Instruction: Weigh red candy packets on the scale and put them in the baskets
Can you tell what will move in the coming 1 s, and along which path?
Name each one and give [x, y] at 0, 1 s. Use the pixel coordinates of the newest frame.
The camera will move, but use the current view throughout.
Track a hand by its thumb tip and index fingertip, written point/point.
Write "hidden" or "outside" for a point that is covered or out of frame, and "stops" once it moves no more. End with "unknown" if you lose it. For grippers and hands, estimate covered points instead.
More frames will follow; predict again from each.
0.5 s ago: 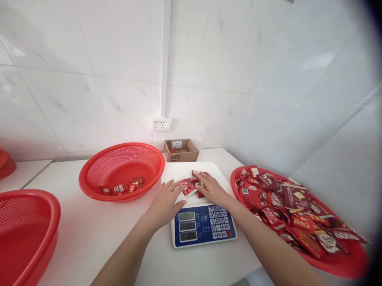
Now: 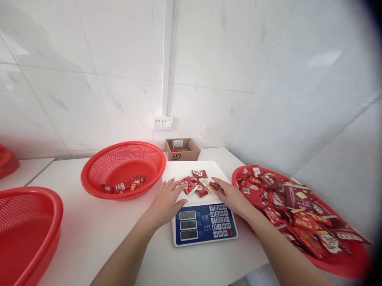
slim dark red candy packet: [217, 188] [259, 212]
left hand: [185, 200]/[188, 187] [174, 195]/[174, 181]
right hand: [215, 190]/[210, 177] [259, 215]/[254, 204]

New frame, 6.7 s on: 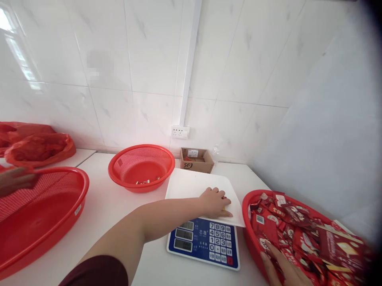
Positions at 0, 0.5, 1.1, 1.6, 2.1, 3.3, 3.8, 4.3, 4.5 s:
bunch of red, white and yellow candy packets: [222, 207] [182, 193] [143, 180] stops
small red candy packet with white label: hidden hidden hidden hidden hidden [212, 201] [198, 204] stops
small red candy packet: hidden hidden hidden hidden hidden [218, 182] [226, 183] [216, 191] [212, 194]
left hand: [233, 215]/[228, 204] [190, 178]/[187, 173] [171, 188]/[171, 179] [167, 208]/[171, 197] [162, 203]/[166, 195] stops

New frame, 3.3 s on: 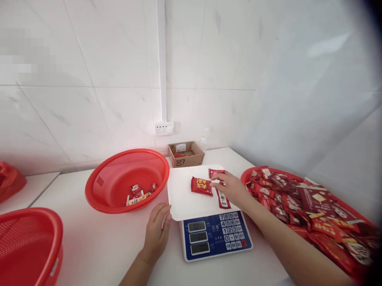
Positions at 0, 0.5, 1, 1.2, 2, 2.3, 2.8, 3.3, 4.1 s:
small red candy packet with white label: [223, 199] [209, 206] stops
small red candy packet: [216, 173] [224, 172] [215, 182] [212, 186] stops
red candy packet with white dots: hidden hidden hidden hidden hidden hidden hidden [219, 189] [205, 190]
right hand: [212, 181]/[210, 181] [220, 178]/[215, 174] [206, 200]/[204, 186] [226, 193]/[223, 180] [281, 210]/[272, 198] [284, 212]/[281, 199] [258, 199]/[253, 196] [224, 183]/[220, 176] [205, 193]/[204, 181]

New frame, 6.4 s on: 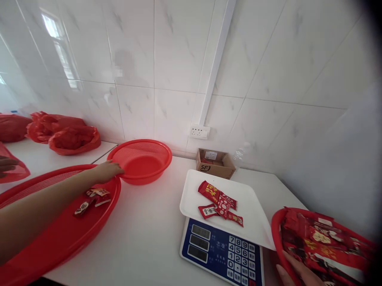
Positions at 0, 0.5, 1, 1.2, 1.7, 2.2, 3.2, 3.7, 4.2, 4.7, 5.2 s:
red candy packet with yellow lettering: [209, 191] [209, 191] [208, 187] [199, 183] [180, 175] [166, 169] stops
small red candy packet with white label: [208, 211] [208, 211] [215, 205] [217, 204] [197, 176] [166, 178] stops
narrow red candy packet: [235, 218] [235, 218] [235, 218] [235, 218] [235, 218] [235, 218] [209, 186] hidden hidden hidden hidden
red candy packet with white dots: [223, 206] [223, 206] [223, 206] [223, 206] [223, 206] [223, 206] [207, 183] [173, 180] [145, 177] stops

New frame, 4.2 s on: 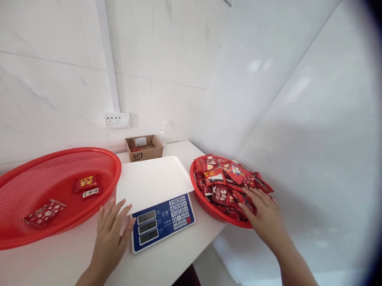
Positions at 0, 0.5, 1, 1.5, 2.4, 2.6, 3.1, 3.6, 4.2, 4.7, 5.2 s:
small dark red candy packet: hidden hidden hidden hidden hidden hidden hidden hidden [181, 173] [161, 178] [158, 177]
small red and cream candy packet: hidden hidden hidden hidden hidden hidden hidden hidden [173, 181] [165, 183] [168, 189]
right hand: [242, 201]/[242, 189] [263, 194]/[264, 186] [235, 197]/[242, 183] [240, 189]/[237, 187] [191, 176]/[189, 170] [218, 169]/[217, 163] [225, 179]/[223, 170] [221, 201]/[208, 191] [180, 174]/[177, 167] [162, 178]/[163, 166] [182, 184]/[180, 174]

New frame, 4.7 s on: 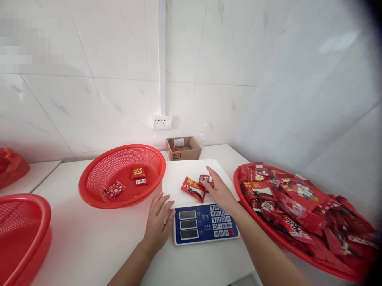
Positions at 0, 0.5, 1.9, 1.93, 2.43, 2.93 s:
small red and cream candy packet: [210, 185] [213, 192] [213, 192] [213, 192] hidden hidden
shiny red patterned candy packet: hidden hidden [216, 187] [207, 188] stops
right hand: [205, 180]/[205, 167] [228, 190]/[224, 179] [228, 188]/[223, 182] [226, 189]/[221, 183] [211, 194]/[206, 186] [252, 208]/[250, 202]

